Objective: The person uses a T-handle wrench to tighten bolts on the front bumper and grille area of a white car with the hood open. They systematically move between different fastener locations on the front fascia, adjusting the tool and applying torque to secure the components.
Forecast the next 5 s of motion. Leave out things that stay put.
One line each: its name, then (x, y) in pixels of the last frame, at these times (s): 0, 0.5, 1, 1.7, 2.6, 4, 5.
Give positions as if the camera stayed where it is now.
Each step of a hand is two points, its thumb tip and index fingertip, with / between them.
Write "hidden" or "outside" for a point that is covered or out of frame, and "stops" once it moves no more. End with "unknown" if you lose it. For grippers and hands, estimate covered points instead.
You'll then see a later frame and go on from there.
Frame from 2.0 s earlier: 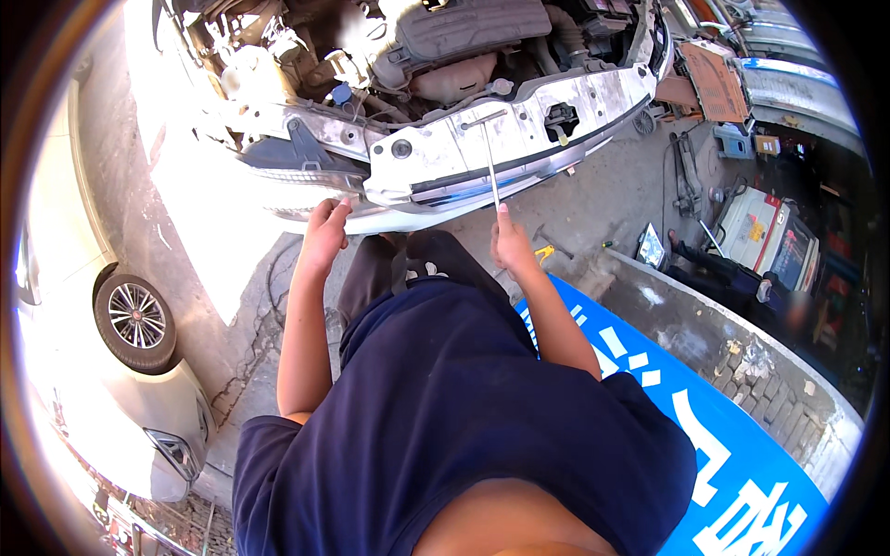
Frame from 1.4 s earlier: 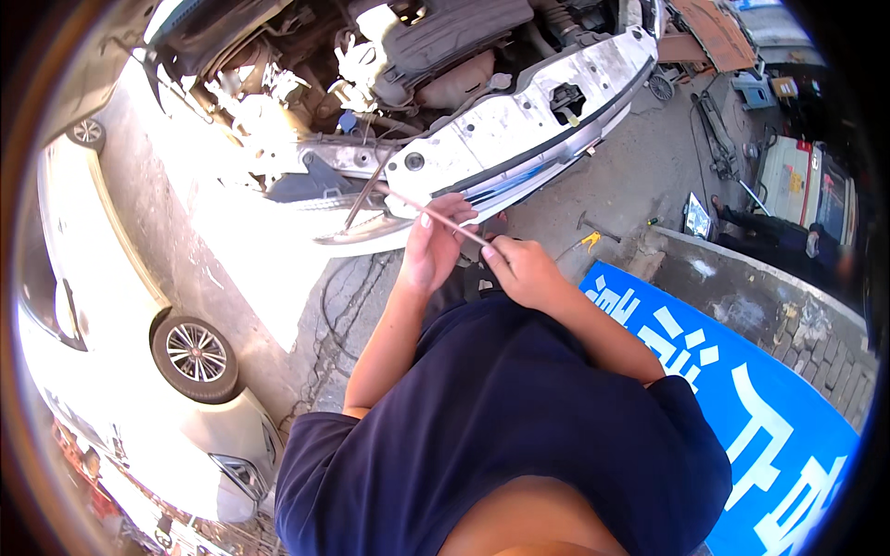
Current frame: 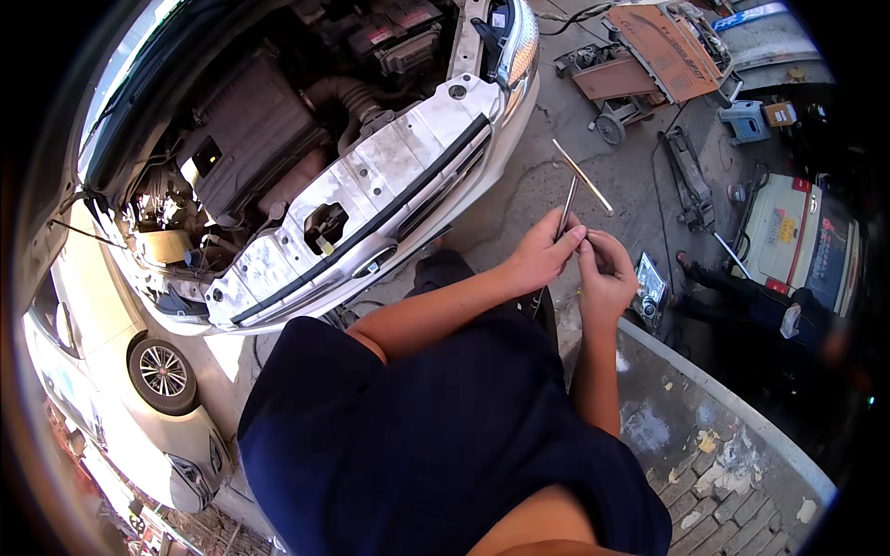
metal T-handle wrench: (566, 211) (600, 137) (606, 99) (510, 163) (560, 108) (527, 38) (582, 10)
small black fastener: (585, 235) (621, 160) (633, 108) outside outside stops
left hand: (582, 229)/(578, 235) (619, 155)/(612, 159) (625, 104)/(619, 109) (494, 149)/(499, 154) (547, 98)/(551, 103) (525, 33)/(541, 36) outside
right hand: (583, 245)/(590, 236) (621, 161)/(623, 154) (642, 113)/(639, 102) outside outside outside (585, 11)/(587, 28)

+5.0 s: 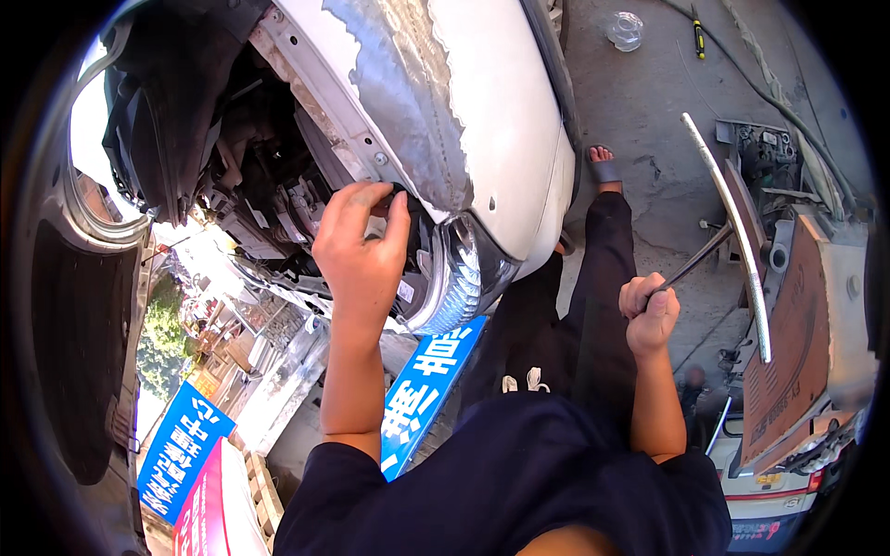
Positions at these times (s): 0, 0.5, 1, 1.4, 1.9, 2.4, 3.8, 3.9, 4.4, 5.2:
metal T-handle wrench: (699, 256) (681, 197) (682, 195) (676, 205) (712, 229) (626, 322) (429, 473) (457, 473) (444, 479) (470, 504)
small black fastener: (396, 195) (392, 210) (395, 205) (392, 195) (305, 195) (409, 360) hidden hidden hidden hidden
left hand: (397, 202)/(387, 189) (397, 220)/(388, 200) (405, 206)/(391, 197) (403, 197)/(388, 189) (315, 203)/(305, 199) (392, 366)/(398, 358) (429, 464)/(436, 463) (442, 469)/(444, 465) (448, 486)/(458, 492) (488, 509)/(501, 510)
right hand: (665, 297)/(640, 308) (660, 238)/(640, 264) (664, 236)/(642, 264) (661, 255)/(640, 280) (695, 270)/(669, 297) (602, 382)/(593, 381) (466, 486)/(481, 472) (477, 489)/(490, 476) (479, 493)/(481, 485) (494, 525)/(492, 536)

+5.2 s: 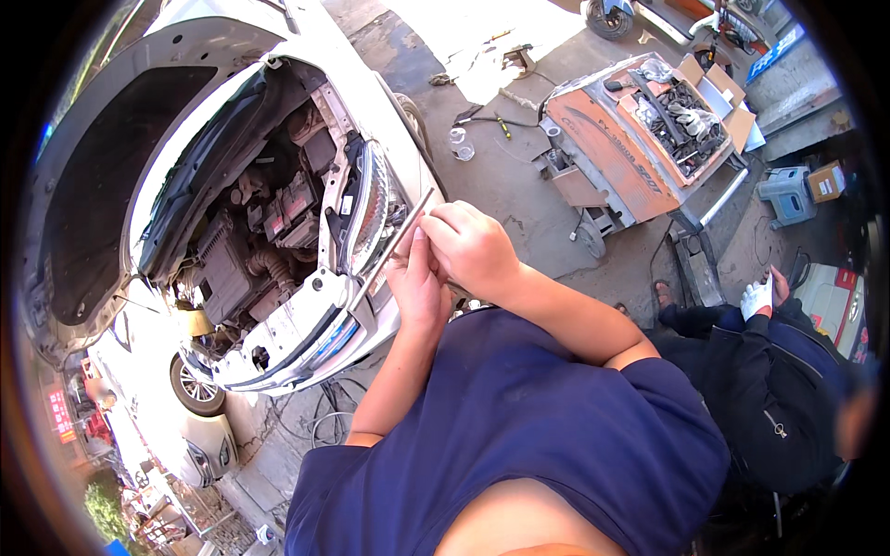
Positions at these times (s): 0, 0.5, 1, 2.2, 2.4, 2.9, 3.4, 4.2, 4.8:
metal T-handle wrench: (398, 242) (450, 278) (414, 280) (356, 239) (362, 206) (363, 176) (359, 158) (367, 188) (374, 173)
small black fastener: hidden (427, 230) (435, 242) (358, 202) (370, 144) (365, 132) stops
left hand: (415, 231)/(426, 217) (411, 229)/(422, 226) (426, 244)/(424, 238) (353, 210)/(351, 204) (349, 190)/(356, 182) (354, 170)/(366, 162) (362, 152)/(374, 147) (370, 178)/(374, 173) (371, 153)/(378, 149)
right hand: (431, 244)/(427, 226) (443, 236)/(438, 225) (437, 248)/(441, 241) (359, 202)/(358, 196) (372, 147)/(373, 144) (368, 134)/(366, 127) (374, 156)/(371, 145) (361, 135)/(357, 132) (363, 132)/(361, 128)

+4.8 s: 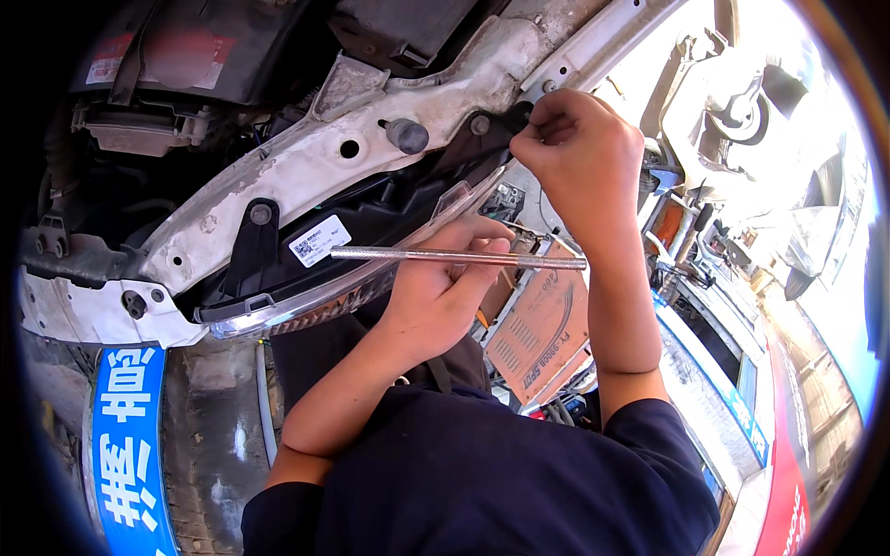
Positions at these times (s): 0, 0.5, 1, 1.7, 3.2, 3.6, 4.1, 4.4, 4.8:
metal T-handle wrench: (452, 260) (408, 341) (333, 477) (401, 323) hidden hidden hidden hidden hidden
small black fastener: (526, 122) (471, 337) hidden hidden hidden hidden hidden (71, 351) (111, 250)
left hand: (503, 247)/(509, 234) (431, 323)/(459, 298) (369, 464)/(390, 461) (210, 346)/(212, 331) unknown
right hand: (534, 133)/(542, 116) (482, 337)/(496, 327) (371, 476)/(388, 463) (386, 336)/(378, 339) (98, 480)/(92, 476) (68, 451)/(68, 448) (58, 416)/(60, 410) (73, 361)/(74, 348) (112, 265)/(115, 245)

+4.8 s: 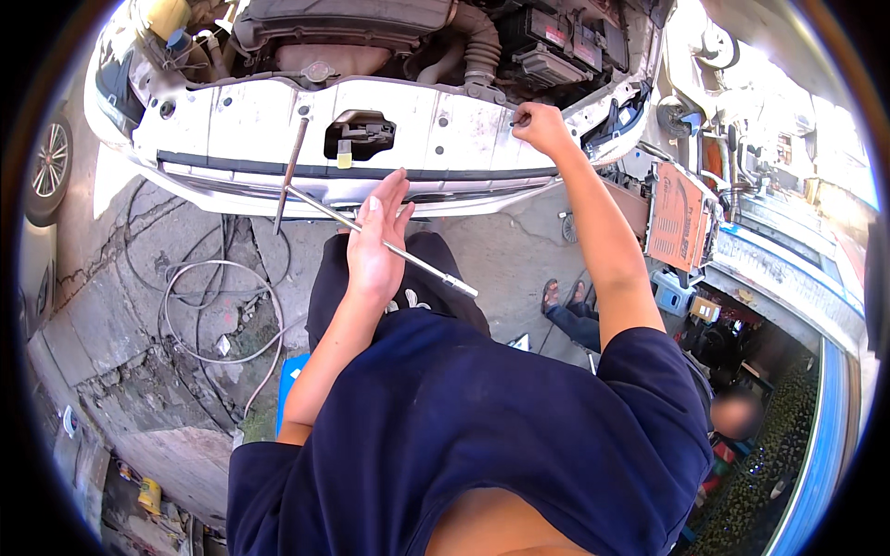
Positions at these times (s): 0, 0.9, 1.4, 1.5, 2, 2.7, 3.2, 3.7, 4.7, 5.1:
metal T-handle wrench: (362, 229) (376, 231) (409, 237) (419, 239) (473, 258) (494, 257) (482, 252) (483, 239) (489, 238) (493, 229)
left hand: (373, 197)/(396, 173) (394, 201)/(421, 183) (425, 209)/(452, 190) (434, 211)/(462, 192) (488, 237)/(512, 221) (520, 243)/(539, 234) (505, 237)/(526, 229) (509, 225)/(529, 219) (511, 228)/(533, 221) (516, 220)/(536, 222)

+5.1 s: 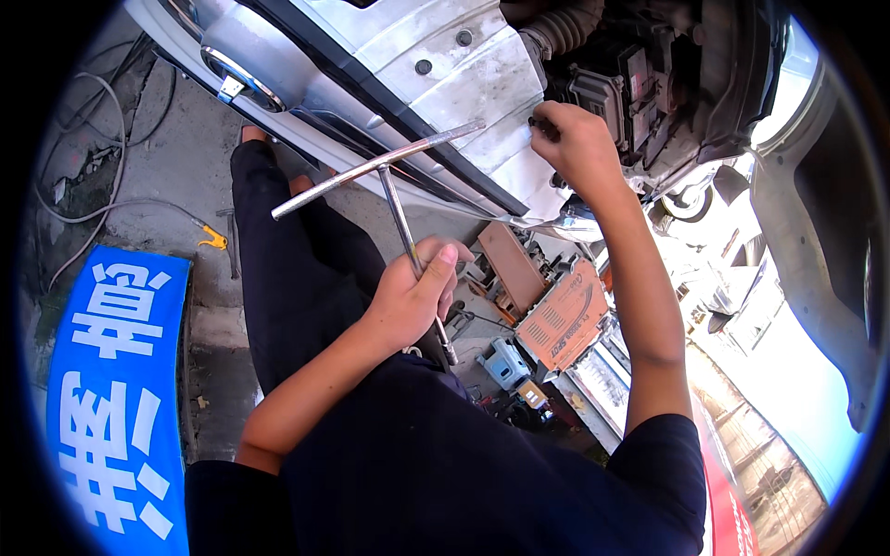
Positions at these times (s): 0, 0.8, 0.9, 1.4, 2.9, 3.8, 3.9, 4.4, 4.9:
metal T-handle wrench: (406, 236) (438, 146) (458, 138) (567, 311) outside stops
small black fastener: (535, 122) (528, 120) (541, 127) (581, 309) (548, 125) (538, 129) (527, 124) (522, 168) hidden
left hand: (449, 245)/(470, 263) (470, 173)/(471, 189) (486, 175)/(485, 174) (573, 322)/(582, 301) (504, 137)/(528, 90) (493, 134)/(534, 105) (494, 153)/(527, 124) (503, 158)/(511, 165) (500, 113)/(488, 122)
right hand: (538, 131)/(539, 111) (526, 123)/(532, 110) (540, 145)/(545, 133) (570, 322)/(593, 297) (540, 133)/(560, 131) (542, 146)/(556, 135) (534, 144)/(545, 131) (533, 181)/(554, 168) (511, 315)/(521, 307)

